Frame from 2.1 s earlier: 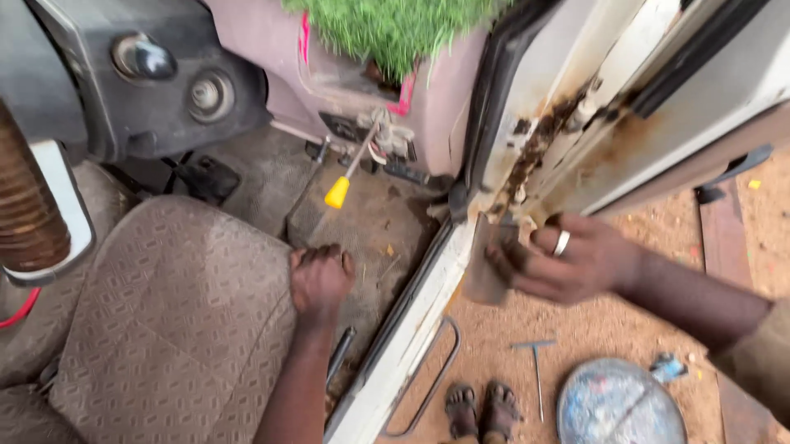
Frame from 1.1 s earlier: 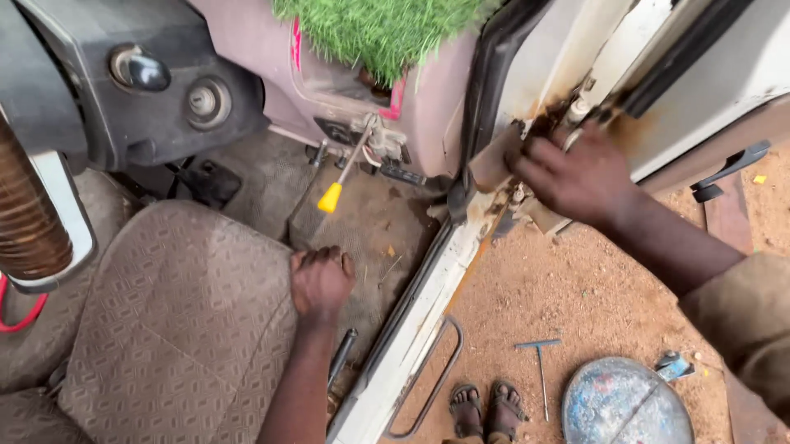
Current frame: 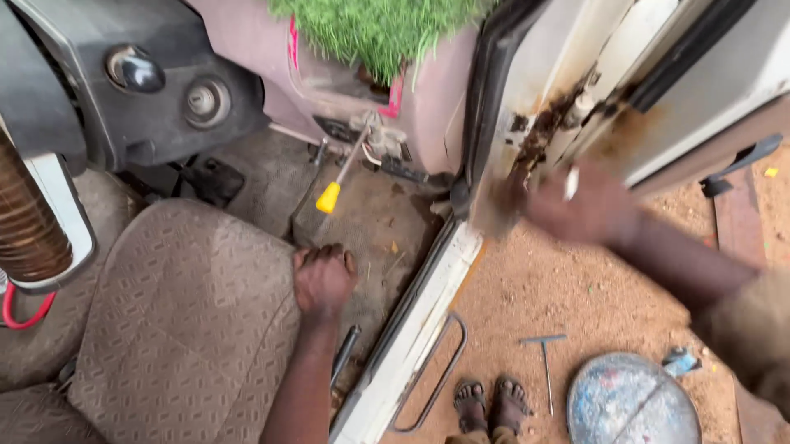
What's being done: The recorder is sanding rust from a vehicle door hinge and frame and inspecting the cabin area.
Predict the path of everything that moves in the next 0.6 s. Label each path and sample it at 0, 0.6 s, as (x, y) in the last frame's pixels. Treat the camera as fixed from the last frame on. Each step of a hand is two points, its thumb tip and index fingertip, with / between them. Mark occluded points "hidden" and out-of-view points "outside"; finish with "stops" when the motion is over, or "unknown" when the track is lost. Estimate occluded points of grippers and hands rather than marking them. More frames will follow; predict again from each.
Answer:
right hand: (534, 192)/(524, 185) (530, 196)/(503, 186)

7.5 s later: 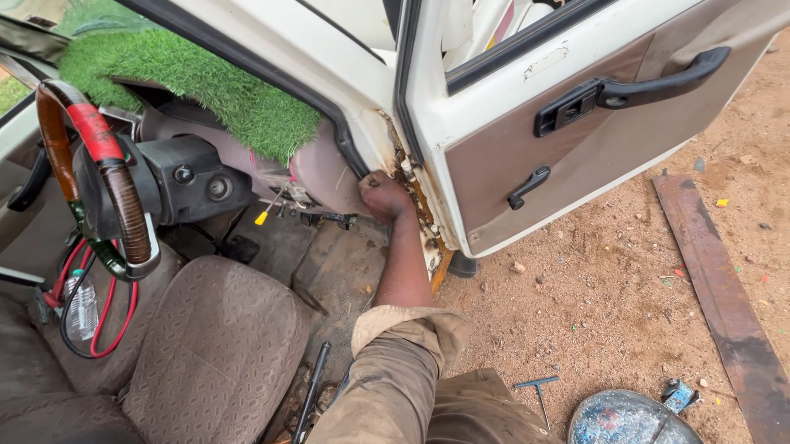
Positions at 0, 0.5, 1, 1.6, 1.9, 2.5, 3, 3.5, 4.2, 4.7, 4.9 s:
flat rusty metal scraper plate: hidden hidden hidden (475, 290) (412, 243) (420, 229) (410, 218) (431, 236) (405, 218) (392, 228) (398, 223)
left hand: (377, 172)/(380, 177) (374, 178)/(380, 183) (376, 199)/(381, 205) (299, 273)/(296, 275) (293, 266)/(290, 268) (294, 263)/(291, 268) (292, 267)/(292, 273) (292, 272)/(290, 277) stops

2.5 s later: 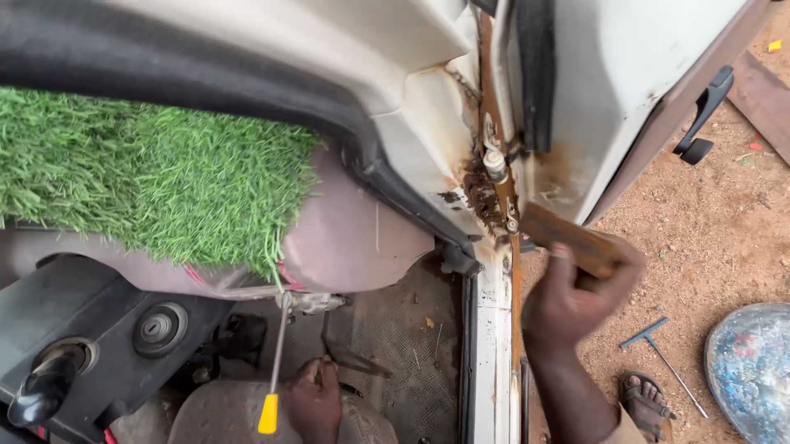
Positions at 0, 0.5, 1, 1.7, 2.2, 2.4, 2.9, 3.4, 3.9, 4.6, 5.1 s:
flat rusty metal scraper plate: (568, 239) (506, 220) (572, 236) (497, 224) (517, 262) (508, 242) (502, 251) (554, 272) (496, 235) (538, 256) (515, 237)
right hand: (554, 244)/(588, 240) (526, 229)/(562, 217) (545, 238)/(575, 231) (507, 229)/(535, 230) (493, 265)/(527, 280) (495, 244)/(522, 251) (489, 246)/(514, 250) (538, 265)/(568, 276) (505, 238)/(518, 236) (530, 253)/(544, 255) (517, 237)/(527, 238)

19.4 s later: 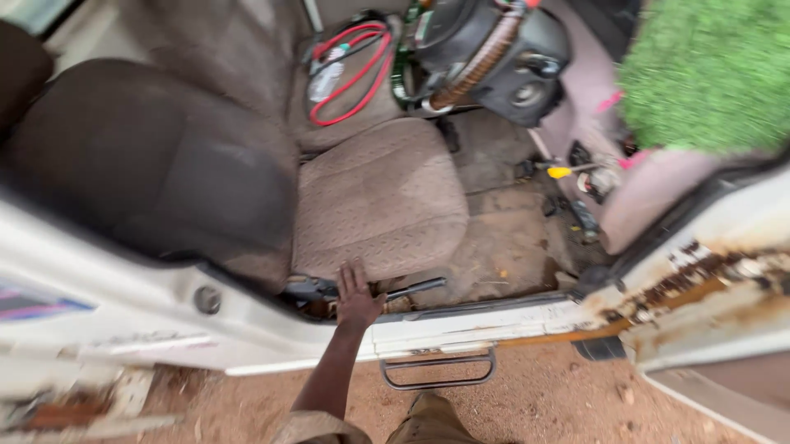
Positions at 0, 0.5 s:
left hand: (388, 294)/(355, 259) (445, 276)/(421, 239)

